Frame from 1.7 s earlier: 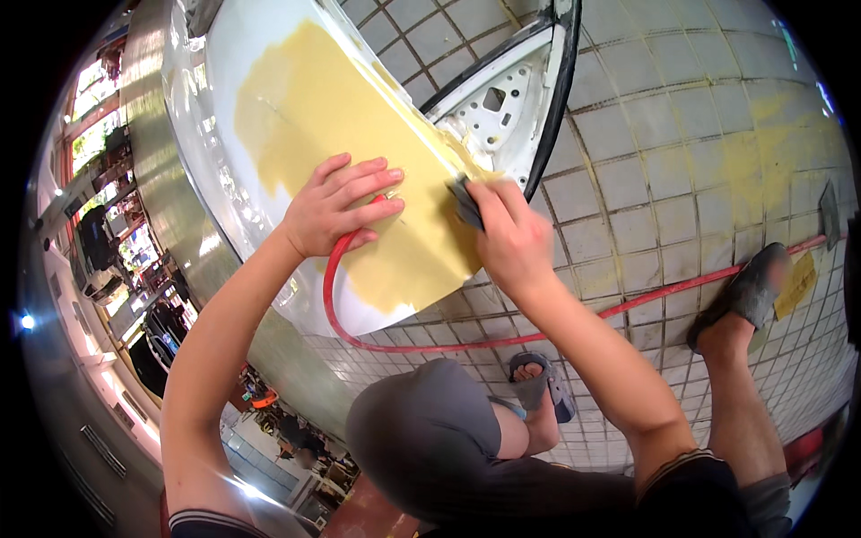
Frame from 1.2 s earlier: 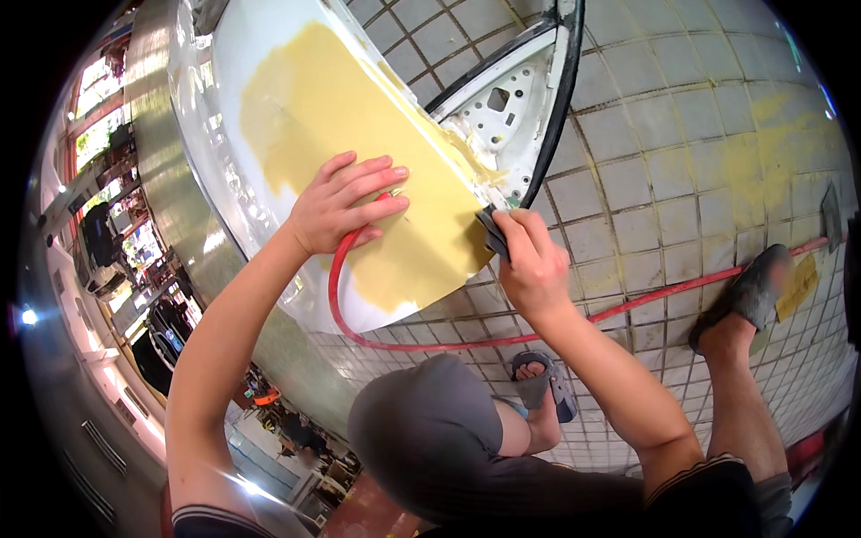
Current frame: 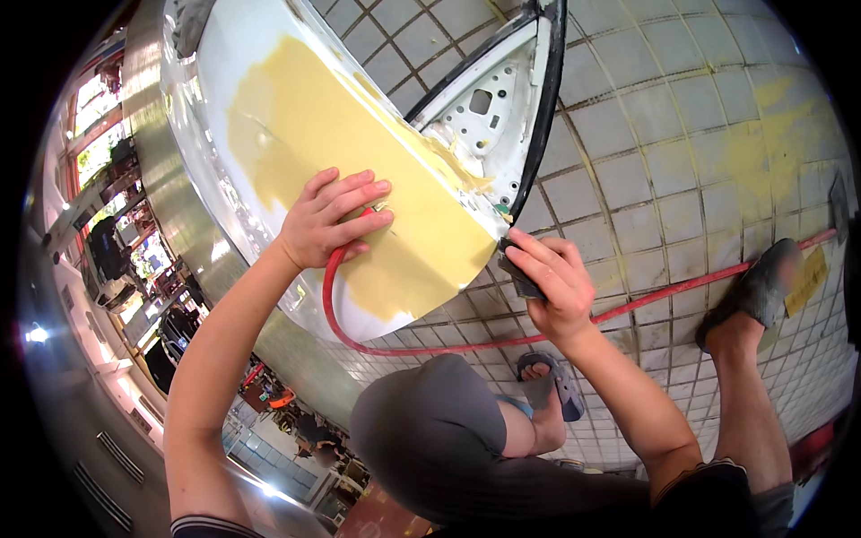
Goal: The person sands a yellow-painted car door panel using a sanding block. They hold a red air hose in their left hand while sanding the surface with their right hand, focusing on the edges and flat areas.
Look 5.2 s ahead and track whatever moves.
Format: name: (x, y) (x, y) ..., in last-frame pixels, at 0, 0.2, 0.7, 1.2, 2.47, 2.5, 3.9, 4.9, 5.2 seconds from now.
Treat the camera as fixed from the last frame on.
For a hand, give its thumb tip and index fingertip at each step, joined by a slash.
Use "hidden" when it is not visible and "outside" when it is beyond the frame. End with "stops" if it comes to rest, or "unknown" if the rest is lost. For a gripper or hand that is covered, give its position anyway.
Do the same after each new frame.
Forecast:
folded black sandpaper: (519, 269) (483, 253) (385, 162) (409, 178) (330, 117) (344, 131) (362, 28) (374, 42) (409, 101)
left hand: (370, 244)/(387, 215) (369, 245)/(385, 215) (375, 239)/(393, 212) (377, 239)/(397, 216) (311, 175)/(312, 138) (310, 176)/(310, 139) (322, 170)/(321, 134) stops
right hand: (526, 274)/(514, 247) (503, 258)/(486, 223) (406, 188)/(406, 140) (431, 197)/(421, 152) (358, 134)/(343, 92) (372, 154)/(357, 108) (352, 43)/(384, 32) (361, 58)/(394, 40) (403, 107)/(416, 94)

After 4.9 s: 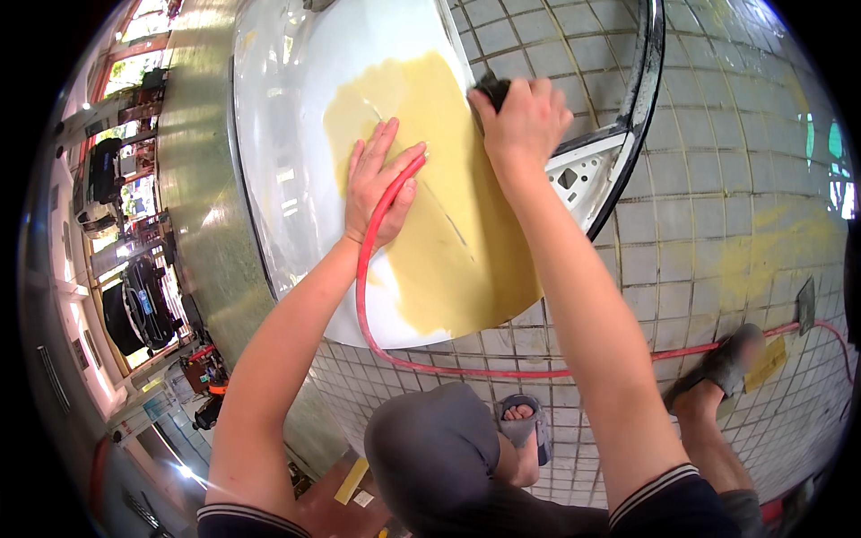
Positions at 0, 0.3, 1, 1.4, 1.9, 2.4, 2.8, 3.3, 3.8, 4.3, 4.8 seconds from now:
folded black sandpaper: (492, 93) (509, 156) (463, 154) (460, 161) (466, 104) (461, 97) (451, 87) (449, 89) (536, 246) (739, 350) (718, 302)
left hand: (414, 184)/(419, 153) (414, 183)/(418, 151) (412, 185)/(416, 155) (412, 186)/(411, 155) (421, 180)/(426, 149) (419, 179)/(429, 147) (417, 179)/(425, 148) (416, 181)/(422, 149) (426, 187)/(439, 152) (437, 184)/(458, 158) (446, 170)/(458, 135)
right hand: (477, 101)/(508, 99) (501, 159)/(517, 153) (467, 185)/(468, 144) (470, 178)/(476, 143) (485, 124)/(478, 85) (475, 118)/(479, 93) (475, 116)/(476, 93) (476, 121)/(470, 85) (562, 258)/(542, 225) (737, 347)/(744, 326) (730, 319)/(746, 309)

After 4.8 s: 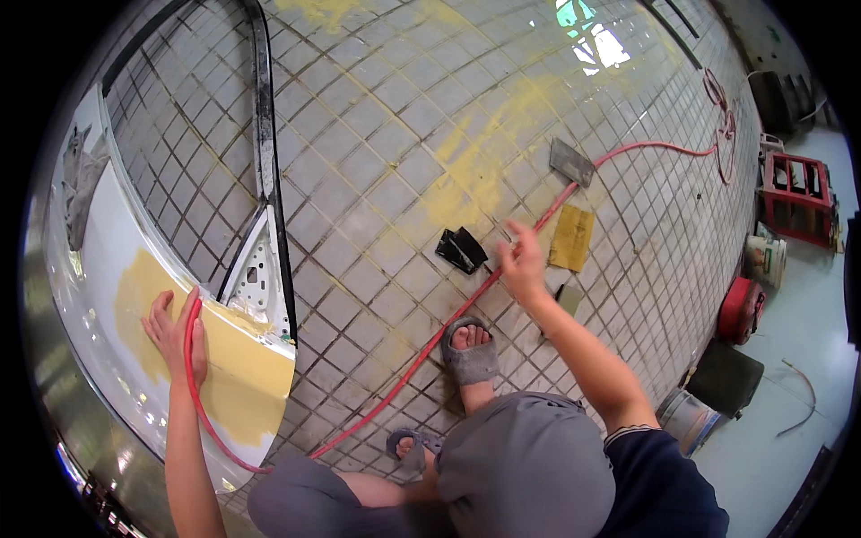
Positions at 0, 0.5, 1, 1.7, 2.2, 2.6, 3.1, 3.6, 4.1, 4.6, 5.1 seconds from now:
red hose: (249, 468) (244, 467) (246, 464) (240, 438) (228, 452) (223, 449) (219, 444) stops
dark rectangular scraper plate: (572, 163) (571, 177) (347, 243) (302, 350) (217, 271) (205, 272) (202, 275) (204, 275) (201, 275) (199, 272) (188, 243)
left hand: (196, 321)/(190, 291) (218, 337)/(219, 306) (252, 357)/(256, 324) (278, 366)/(260, 329) (168, 310)/(163, 308) (168, 308)/(165, 309) (166, 306)/(162, 307) (167, 307)/(163, 308) (170, 304)/(166, 304) (168, 311)/(165, 310) (171, 302)/(167, 302)
right hand: (498, 243)/(507, 223) (577, 186)/(580, 154) (353, 249)/(357, 221) (312, 356)/(312, 342) (224, 267)/(228, 240) (209, 260)/(205, 241) (208, 260)/(208, 244) (209, 261)/(210, 248) (207, 262)/(208, 245) (199, 254)/(201, 239) (195, 243)/(193, 242)

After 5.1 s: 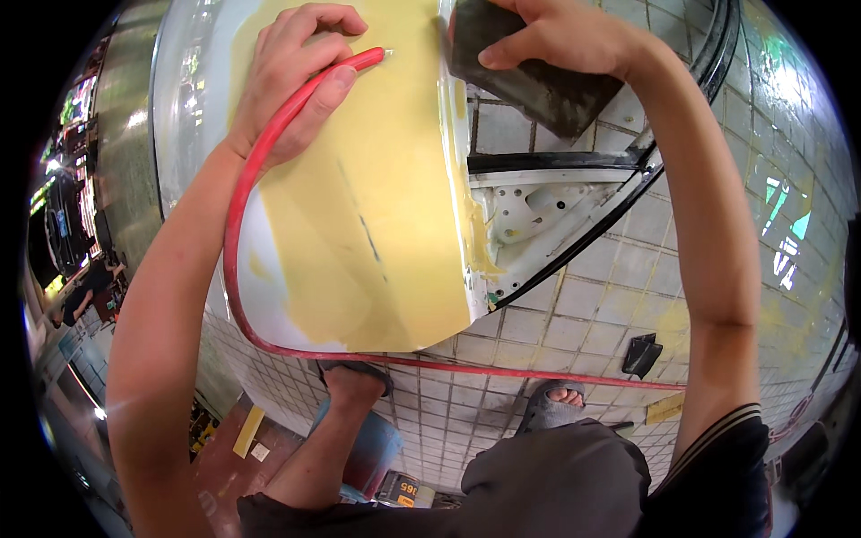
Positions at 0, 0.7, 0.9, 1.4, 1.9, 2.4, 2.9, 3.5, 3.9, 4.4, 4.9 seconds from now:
dark rectangular scraper plate: (534, 70) (539, 64) (538, 67) (563, 54) (532, 66) (544, 50) (543, 56) (545, 72) (544, 89) (548, 79) (545, 68)
left hand: (370, 81)/(355, 69) (357, 97)/(347, 82) (363, 95)/(352, 80) (369, 90)/(358, 75) (366, 88)/(355, 73) (367, 93)/(358, 76) (363, 97)/(354, 80) (365, 98)/(356, 80) (363, 101)/(356, 80) stops
right hand: (514, 66)/(496, 52) (519, 72)/(496, 49) (535, 78)/(497, 62) (545, 14)/(537, 9) (530, 18)/(531, 20) (524, 9)/(533, 8) (522, 17)/(521, 15) (516, 37)/(521, 29) (515, 70)/(512, 62) (516, 62)/(513, 51) (510, 48)/(510, 38)

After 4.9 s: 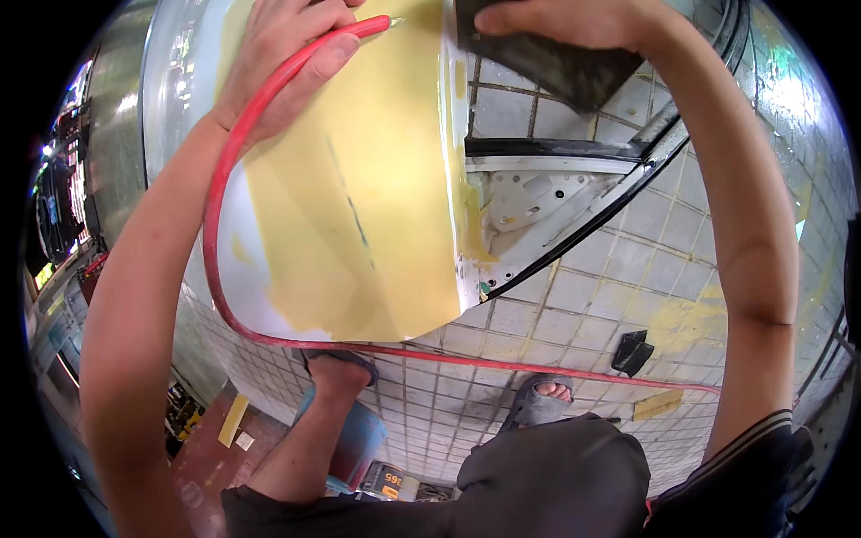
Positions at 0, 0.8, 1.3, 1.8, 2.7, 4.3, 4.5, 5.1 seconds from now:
dark rectangular scraper plate: (552, 52) (546, 58) (552, 52) (551, 60) (555, 55) (544, 64) (546, 59) (573, 35)
right hand: (516, 29)/(516, 20) (516, 40)/(511, 28) (515, 26)/(512, 18) (518, 38)/(515, 30) (519, 28)/(519, 22) (516, 42)/(515, 30) (515, 41)/(515, 31) outside

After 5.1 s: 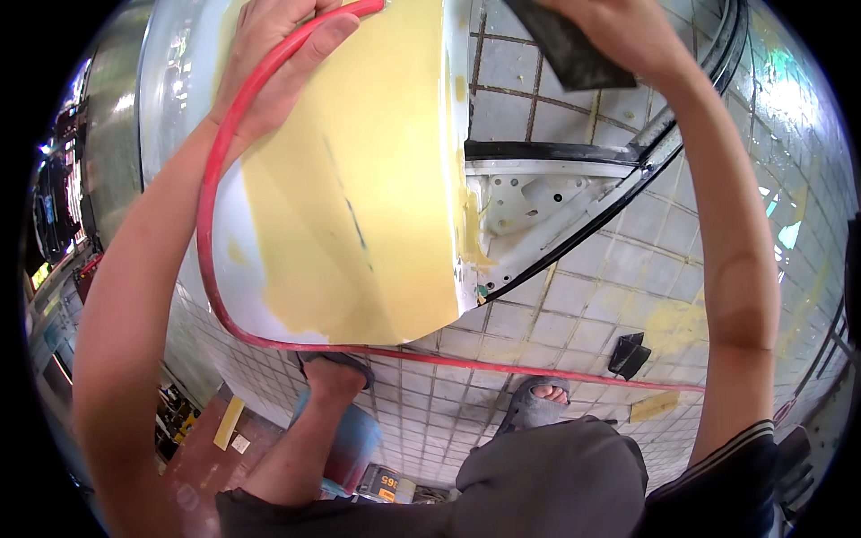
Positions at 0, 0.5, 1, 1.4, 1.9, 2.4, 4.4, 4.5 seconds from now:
dark rectangular scraper plate: (568, 38) (550, 47) (549, 37) (552, 34) (554, 28) (559, 19) (539, 81) (539, 78)
right hand: outside outside outside outside outside outside (508, 54)/(510, 43) (504, 55)/(505, 44)

